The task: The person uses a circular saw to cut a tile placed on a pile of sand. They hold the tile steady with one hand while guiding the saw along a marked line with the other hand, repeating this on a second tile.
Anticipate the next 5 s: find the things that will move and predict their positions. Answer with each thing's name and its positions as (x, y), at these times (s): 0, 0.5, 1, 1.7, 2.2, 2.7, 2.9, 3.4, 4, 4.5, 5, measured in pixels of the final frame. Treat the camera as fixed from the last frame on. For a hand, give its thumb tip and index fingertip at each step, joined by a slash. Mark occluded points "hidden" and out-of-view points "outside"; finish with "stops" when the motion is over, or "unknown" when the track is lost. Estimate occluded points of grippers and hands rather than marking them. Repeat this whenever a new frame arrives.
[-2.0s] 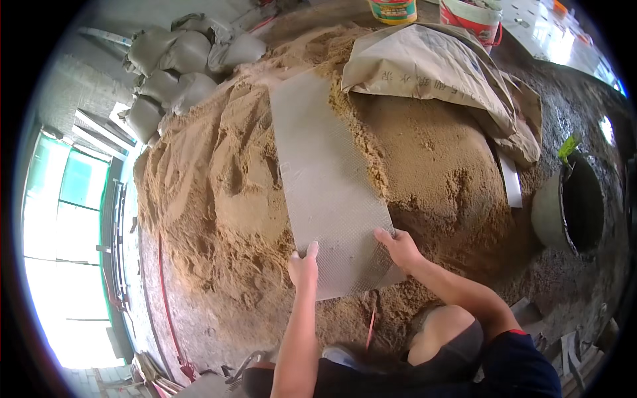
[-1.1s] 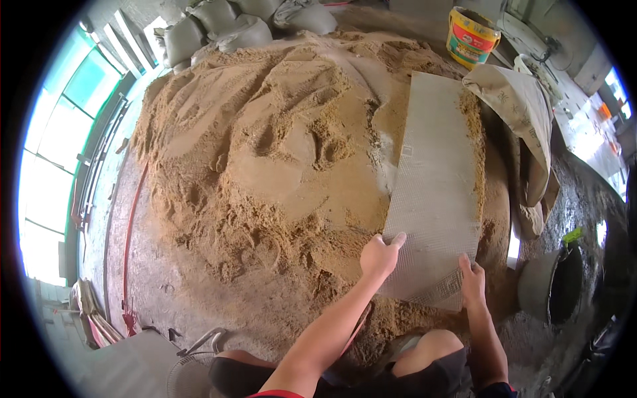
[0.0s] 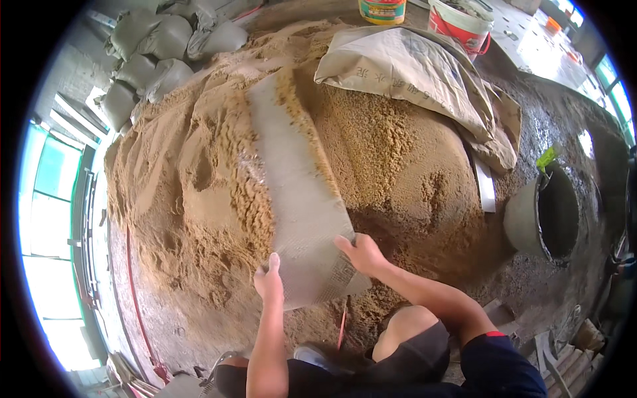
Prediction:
long grey rectangular tile: (297, 194) (278, 199) (304, 197) (316, 183) (314, 183) (314, 196) stops
blue handheld circular saw with yellow blade: (500, 318) (500, 318) (500, 318) (500, 318) (500, 318) (500, 318) (500, 318) (488, 337) (501, 308) (392, 296) (251, 297)
left hand: (272, 254)/(272, 263) (258, 257)/(254, 269) (288, 255)/(284, 267) (296, 246)/(290, 260) (291, 237)/(288, 251) (276, 247)/(272, 252) (280, 246)/(275, 258) (351, 228)/(362, 194) (373, 267)/(365, 263) (406, 354)/(405, 346) (373, 293)/(386, 317)
right hand: (335, 240)/(347, 252) (317, 239)/(326, 252) (353, 240)/(352, 245) (364, 231)/(364, 241) (357, 228)/(360, 235) (424, 237)/(420, 249) (513, 281)/(507, 287) (507, 347)/(497, 344) (542, 302)/(534, 303) (532, 267)/(519, 258) (431, 281)/(429, 272)

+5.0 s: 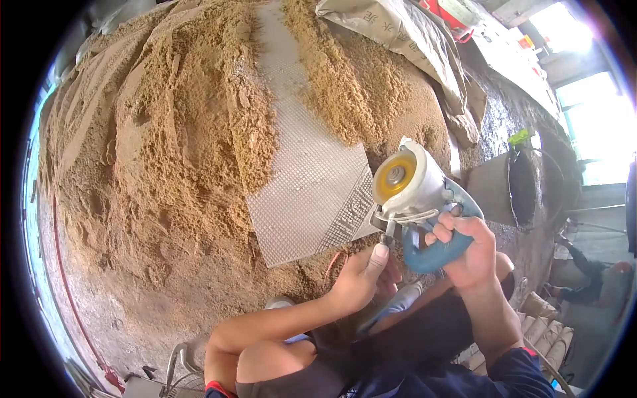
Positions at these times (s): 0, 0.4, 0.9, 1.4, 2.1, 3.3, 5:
blue handheld circular saw with yellow blade: (426, 204) (412, 231) (371, 220) (391, 212) (411, 207) (406, 201) (398, 194)
left hand: (382, 245)/(393, 273) (372, 235)/(389, 260) (370, 228)/(366, 237) (373, 238)/(364, 239) (369, 231)/(364, 223) (375, 225)/(370, 215) (378, 228)/(374, 218)
right hand: (460, 221)/(455, 213) (449, 230)/(444, 218) (435, 226)/(428, 212) (435, 233)/(433, 219) (435, 226)/(430, 209) (439, 221)/(432, 203) (442, 222)/(436, 206)

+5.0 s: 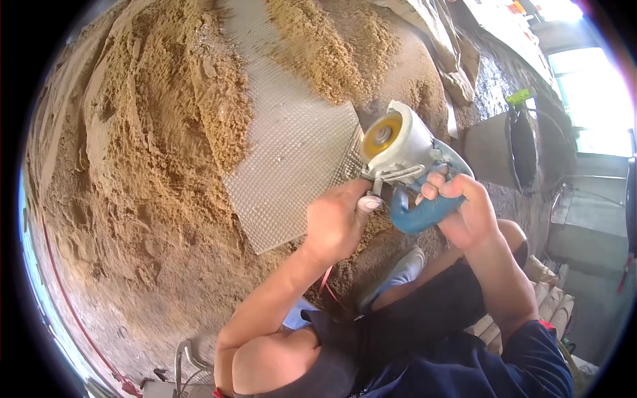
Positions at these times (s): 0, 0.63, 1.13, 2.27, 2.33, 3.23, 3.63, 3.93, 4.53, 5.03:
blue handheld circular saw with yellow blade: (411, 165) (411, 169) (405, 167) (399, 165) (399, 166) (411, 180) (411, 178) (415, 179) stops
left hand: (374, 198)/(367, 186) (374, 206)/(367, 195) (370, 207)/(365, 197) (367, 212)/(363, 199) (367, 212)/(363, 199) (381, 224)/(371, 215) (378, 221)/(373, 212) (385, 222)/(378, 212) stops
right hand: (447, 188)/(439, 171) (447, 196)/(440, 177) (444, 195)/(439, 174) (441, 191)/(435, 170) (441, 191)/(433, 170) (450, 207)/(444, 186) (450, 204)/(444, 183) (455, 206)/(451, 185) stops

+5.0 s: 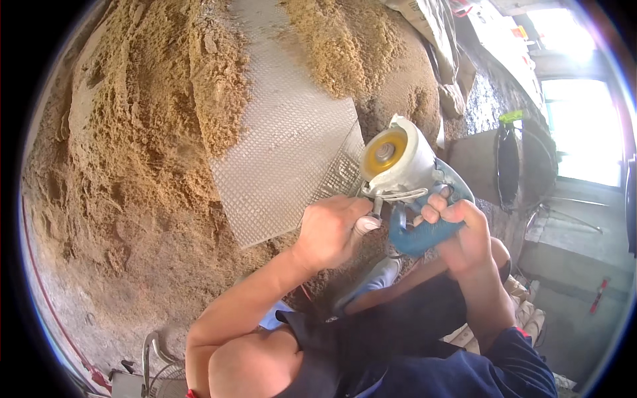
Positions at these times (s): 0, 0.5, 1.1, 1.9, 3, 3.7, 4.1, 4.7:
blue handheld circular saw with yellow blade: (411, 182) (414, 180) (410, 175) (408, 181) (395, 182) (395, 180) (402, 181) (402, 184)
left hand: (378, 223)/(368, 212) (377, 219)/(369, 208) (372, 214)/(366, 203) (367, 224)/(363, 211) (362, 234)/(350, 223) (363, 227)/(350, 217) (367, 225)/(355, 215) (367, 226)/(358, 215)
right hand: (449, 214)/(445, 195) (449, 210)/(445, 191) (448, 204)/(443, 185) (446, 211)/(439, 187) (437, 215)/(434, 193) (437, 209)/(428, 186) (442, 211)/(434, 187) (442, 212)/(431, 187)

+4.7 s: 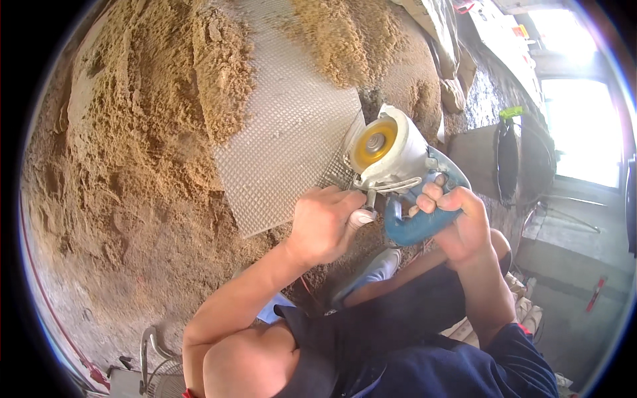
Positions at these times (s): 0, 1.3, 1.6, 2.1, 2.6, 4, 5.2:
blue handheld circular saw with yellow blade: (404, 173) (401, 185) (395, 178) (401, 184) (410, 191) (414, 188) (409, 182)
left hand: (370, 215)/(360, 204) (370, 234)/(356, 222) (363, 228)/(348, 218) (374, 234)/(358, 224) (379, 242)/(368, 228) (379, 232)/(370, 217) (377, 228)/(364, 214)
right hand: (444, 201)/(434, 176) (443, 214)/(440, 193) (437, 208)/(433, 187) (446, 214)/(442, 193) (451, 224)/(447, 202) (452, 217)/(449, 198) (449, 209)/(443, 188)

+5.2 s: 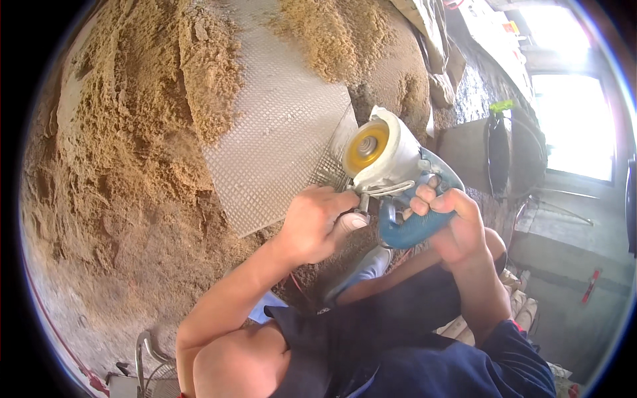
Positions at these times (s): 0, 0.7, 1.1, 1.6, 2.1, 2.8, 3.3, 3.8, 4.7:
blue handheld circular saw with yellow blade: (398, 176) (393, 175) (403, 184) (402, 190) (401, 193) (389, 192) (379, 183) (388, 189) (385, 181)
left hand: (366, 223)/(353, 210) (363, 225)/(350, 212) (372, 232)/(360, 219) (372, 236)/(360, 224) (370, 241)/(357, 229) (358, 242)/(344, 231) (353, 237)/(335, 227) (358, 241)/(343, 227) (356, 228)/(338, 220)
right hand: (439, 203)/(433, 183) (435, 204)/(430, 183) (443, 214)/(439, 194) (441, 219)/(437, 199) (441, 223)/(436, 201) (429, 227)/(428, 207) (426, 217)/(421, 193) (431, 221)/(427, 198) (429, 211)/(423, 190)

